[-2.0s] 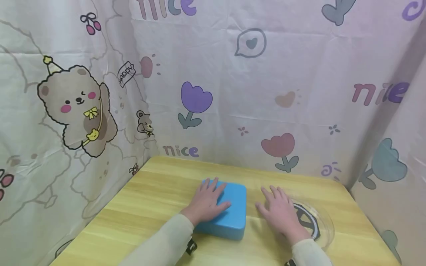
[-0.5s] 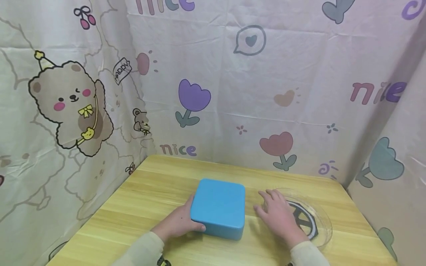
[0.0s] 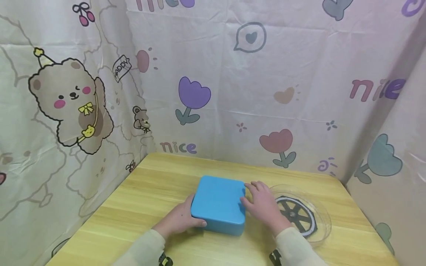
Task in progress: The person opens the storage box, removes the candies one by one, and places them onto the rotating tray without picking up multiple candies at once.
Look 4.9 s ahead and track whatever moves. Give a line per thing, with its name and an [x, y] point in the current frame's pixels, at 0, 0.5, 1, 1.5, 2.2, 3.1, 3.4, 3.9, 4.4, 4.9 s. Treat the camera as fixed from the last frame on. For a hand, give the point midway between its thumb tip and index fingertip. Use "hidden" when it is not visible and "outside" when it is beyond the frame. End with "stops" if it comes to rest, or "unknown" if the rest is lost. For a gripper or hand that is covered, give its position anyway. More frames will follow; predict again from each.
right hand: [240, 192] [216, 185] [200, 180] [201, 184] [202, 183] [200, 184] [200, 182] [204, 180] [232, 180] [235, 183]

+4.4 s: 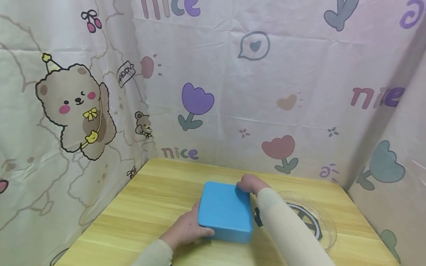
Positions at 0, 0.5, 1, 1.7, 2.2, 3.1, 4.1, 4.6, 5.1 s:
blue square lid: [226, 207] [226, 207] [226, 207] [227, 206] [227, 206] [226, 203] [194, 197] [174, 200] [168, 205]
blue square storage box: [226, 235] [227, 235] [227, 235] [227, 235] [232, 235] [237, 221] stops
left hand: [203, 217] [203, 217] [203, 218] [203, 204] [205, 204] [205, 203] [173, 193] [156, 196] [156, 204]
right hand: [236, 186] [239, 190] [238, 189] [244, 194] [244, 205] [245, 199] [206, 205] [173, 214] [160, 219]

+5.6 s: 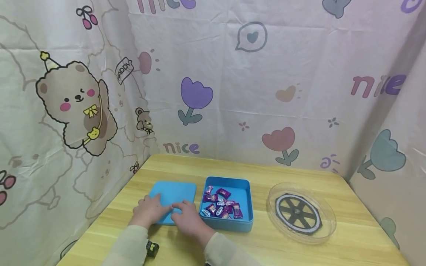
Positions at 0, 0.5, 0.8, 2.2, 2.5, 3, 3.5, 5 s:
purple wrapped candy: [238, 212] [238, 212] [238, 212] hidden hidden [230, 207] [241, 187] [284, 196]
left hand: [161, 201] [160, 203] [169, 199] [199, 199] stops
right hand: [166, 212] [165, 211] [169, 205] [229, 207] [229, 212] [226, 208] [238, 191] [285, 201]

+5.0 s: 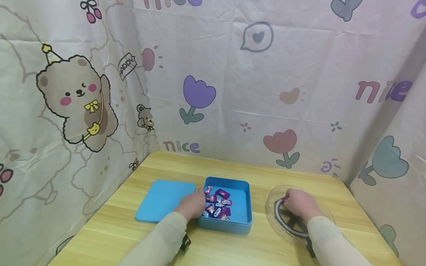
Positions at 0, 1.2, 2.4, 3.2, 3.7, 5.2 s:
purple wrapped candy: [226, 202] [226, 202] [229, 204] [230, 203] [232, 195] [290, 196]
right hand: [285, 205] [230, 199] [224, 207] [224, 207] [228, 198] [290, 198]

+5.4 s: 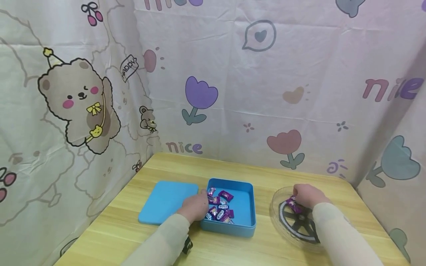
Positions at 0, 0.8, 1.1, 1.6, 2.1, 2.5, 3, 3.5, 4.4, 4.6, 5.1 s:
purple wrapped candy: [230, 214] [230, 214] [230, 214] [230, 214] [230, 213] [228, 211] [228, 209] [236, 199] [279, 200] [281, 202] [276, 201]

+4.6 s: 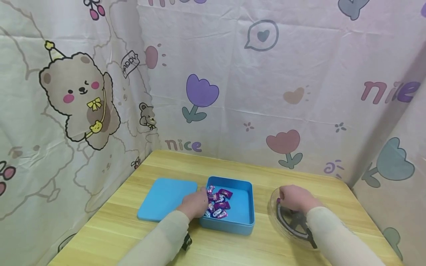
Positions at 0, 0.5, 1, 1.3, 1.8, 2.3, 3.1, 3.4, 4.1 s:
purple wrapped candy: [217, 213] [217, 213] [217, 213] [217, 213] [217, 213] [217, 213] [218, 210] [221, 207] [239, 196]
right hand: [280, 203] [274, 202] [268, 199] [256, 198] [236, 207] [225, 217] [213, 217] [217, 215] [235, 199]

